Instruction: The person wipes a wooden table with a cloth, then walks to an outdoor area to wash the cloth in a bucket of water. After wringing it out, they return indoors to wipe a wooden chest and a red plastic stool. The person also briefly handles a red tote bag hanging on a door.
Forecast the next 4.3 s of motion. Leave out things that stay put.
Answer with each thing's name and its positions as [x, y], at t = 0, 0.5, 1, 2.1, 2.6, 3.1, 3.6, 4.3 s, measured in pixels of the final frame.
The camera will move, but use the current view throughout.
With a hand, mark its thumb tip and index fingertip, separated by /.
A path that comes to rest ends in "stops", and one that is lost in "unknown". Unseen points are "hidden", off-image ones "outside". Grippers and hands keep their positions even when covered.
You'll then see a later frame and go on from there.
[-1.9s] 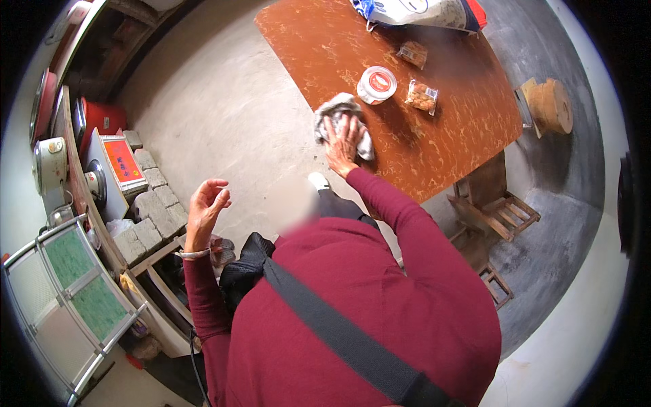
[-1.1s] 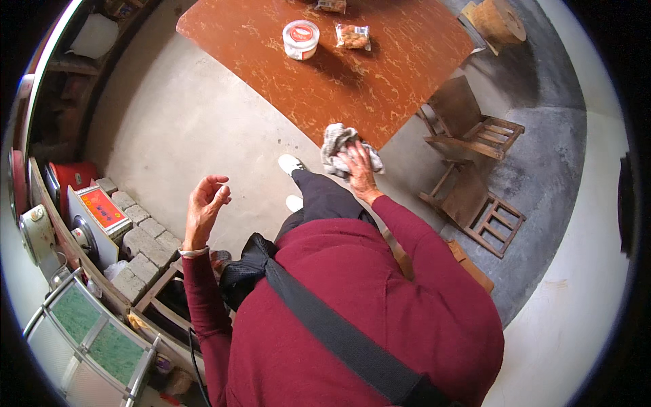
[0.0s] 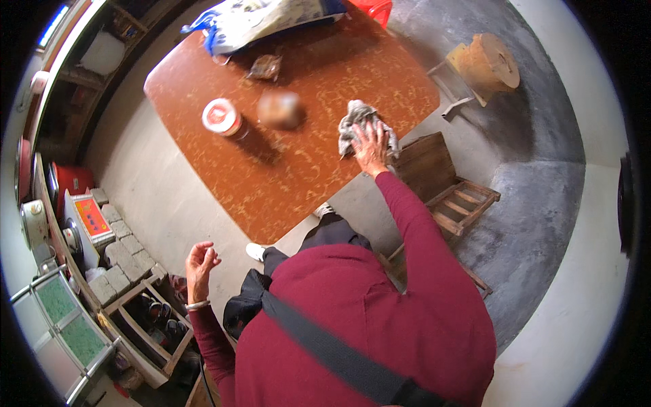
light gray cleaning cloth: [364, 128] [409, 103] [344, 147] [249, 385] [234, 406] outside outside outside
left hand: [211, 249]/[213, 245] [228, 261]/[227, 257] [237, 307]/[236, 303] [255, 389]/[250, 387] outside outside outside outside
right hand: [353, 141]/[355, 126] [398, 113]/[407, 103] [339, 165]/[336, 150] [245, 385]/[245, 382] [223, 402]/[222, 400] outside outside outside

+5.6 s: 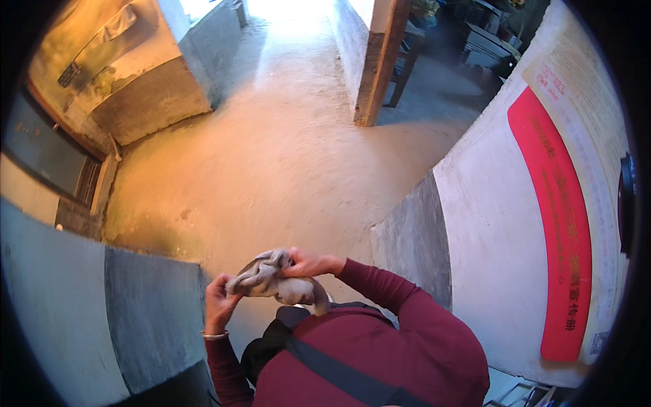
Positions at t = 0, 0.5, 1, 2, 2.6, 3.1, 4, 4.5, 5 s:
light gray cleaning cloth: [275, 279] [256, 164] [292, 104] [258, 22] [263, 9] outside outside outside outside
left hand: [243, 288]/[235, 284] [233, 159]/[230, 154] [271, 114]/[278, 108] [245, 30]/[249, 28] [248, 10]/[251, 10] outside outside outside outside
right hand: [282, 268]/[272, 266] [273, 172]/[274, 171] [285, 114]/[290, 111] [254, 23]/[255, 20] [260, 9]/[262, 8] outside outside outside outside

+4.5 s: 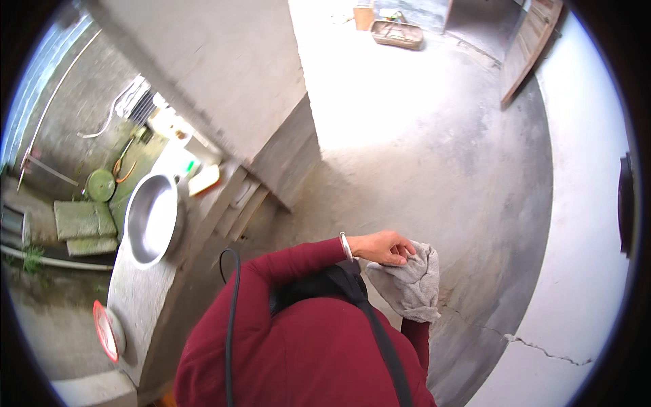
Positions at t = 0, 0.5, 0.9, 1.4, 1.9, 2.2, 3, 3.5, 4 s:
light gray cleaning cloth: [411, 282] [474, 182] [488, 93] [436, 34] [400, 9] [385, 4] outside outside outside
left hand: [405, 260]/[413, 253] [442, 145]/[447, 144] [443, 72]/[444, 72] [411, 39]/[409, 41] [375, 9]/[373, 12] outside outside outside/[265, 2] [229, 7]/[227, 11]
right hand: [416, 259]/[414, 245] [484, 162]/[478, 165] [488, 84]/[485, 86] [431, 24]/[427, 24] outside/[390, 1] outside outside outside outside

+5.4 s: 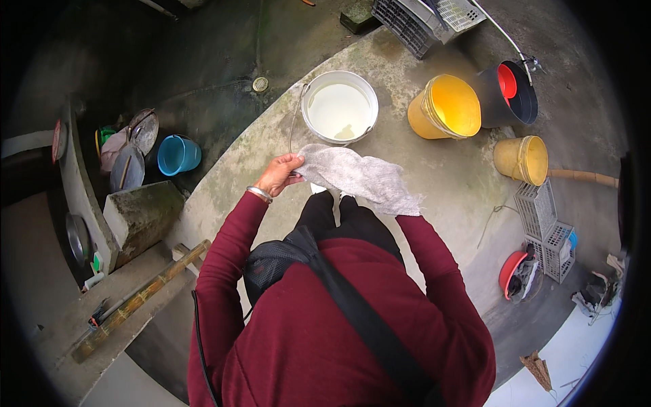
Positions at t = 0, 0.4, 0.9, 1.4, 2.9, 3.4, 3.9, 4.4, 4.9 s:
light gray cleaning cloth: [356, 177] [352, 126] [335, 92] [337, 87] [334, 84] [333, 98] [326, 77] [332, 79] [331, 99]
left hand: [301, 158]/[305, 161] [306, 111]/[310, 114] [315, 106]/[311, 114] [313, 107]/[314, 117] [324, 99]/[330, 102] [316, 110]/[315, 121] [316, 98]/[329, 105] [325, 97]/[332, 101] [313, 105]/[315, 118]
right hand: [362, 185]/[358, 163] [347, 135]/[350, 119] [380, 128]/[382, 125] [352, 107]/[365, 102] [337, 95]/[343, 102] [346, 119]/[349, 110] [318, 104]/[323, 108] [332, 85]/[332, 94] [342, 121]/[339, 113]

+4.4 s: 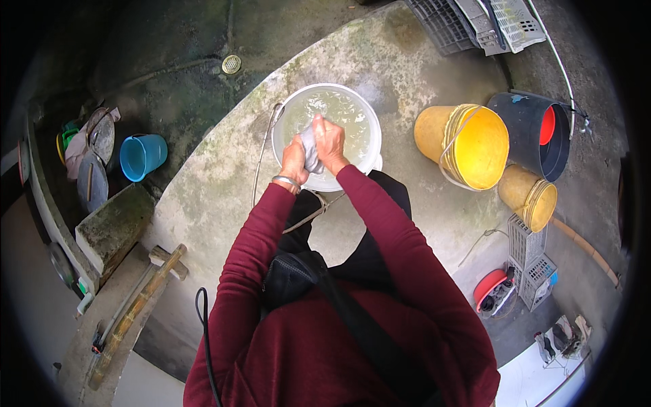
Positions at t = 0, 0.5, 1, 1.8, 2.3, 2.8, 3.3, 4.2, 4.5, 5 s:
light gray cleaning cloth: [311, 149] [312, 136] [298, 144] [314, 137] [300, 141] [299, 165] [290, 163] [313, 134] [298, 148] [306, 158]
left hand: [304, 131]/[315, 134] [287, 142]/[290, 147] [285, 141]/[297, 142] [297, 129]/[306, 127] [315, 161]/[314, 137] [315, 175]/[307, 151] [291, 158]/[285, 132] [270, 165]/[262, 151] [274, 165]/[269, 153] [275, 165]/[270, 153]
right hand: [316, 119]/[314, 130] [328, 143]/[326, 131] [303, 160]/[303, 146] [336, 112]/[334, 123] [318, 156]/[307, 136] [332, 164]/[338, 156] [339, 173]/[338, 160] [345, 107]/[345, 103] [313, 167]/[311, 163] [322, 142]/[320, 139]

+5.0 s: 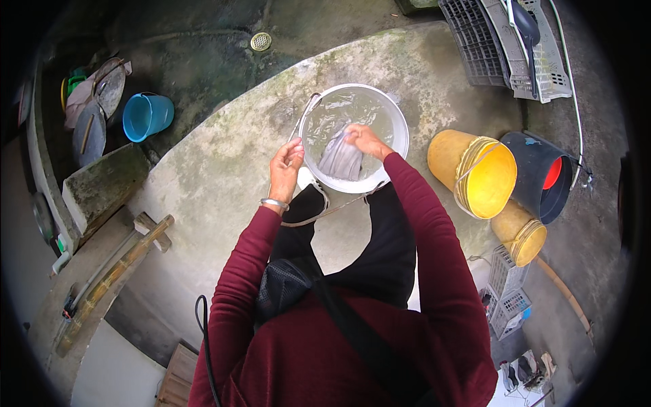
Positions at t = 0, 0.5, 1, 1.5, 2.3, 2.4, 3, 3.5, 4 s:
light gray cleaning cloth: [341, 156] [347, 150] [371, 153] [378, 194] [371, 193] [372, 184] [377, 164] [398, 232] [377, 190]
left hand: [302, 154]/[299, 141] [300, 152]/[298, 140] [340, 142]/[345, 151] [363, 152]/[373, 155] [399, 215]/[389, 178] [395, 212]/[365, 162] [394, 207]/[383, 182] [395, 239]/[418, 224] [401, 205]/[390, 202]
right hand: [346, 141]/[344, 138] [363, 137]/[364, 133] [375, 173]/[380, 172] [420, 229]/[428, 224] [374, 128]/[374, 129] [384, 130]/[385, 123] [389, 110]/[394, 100] [457, 188]/[382, 122] [369, 141]/[367, 121]

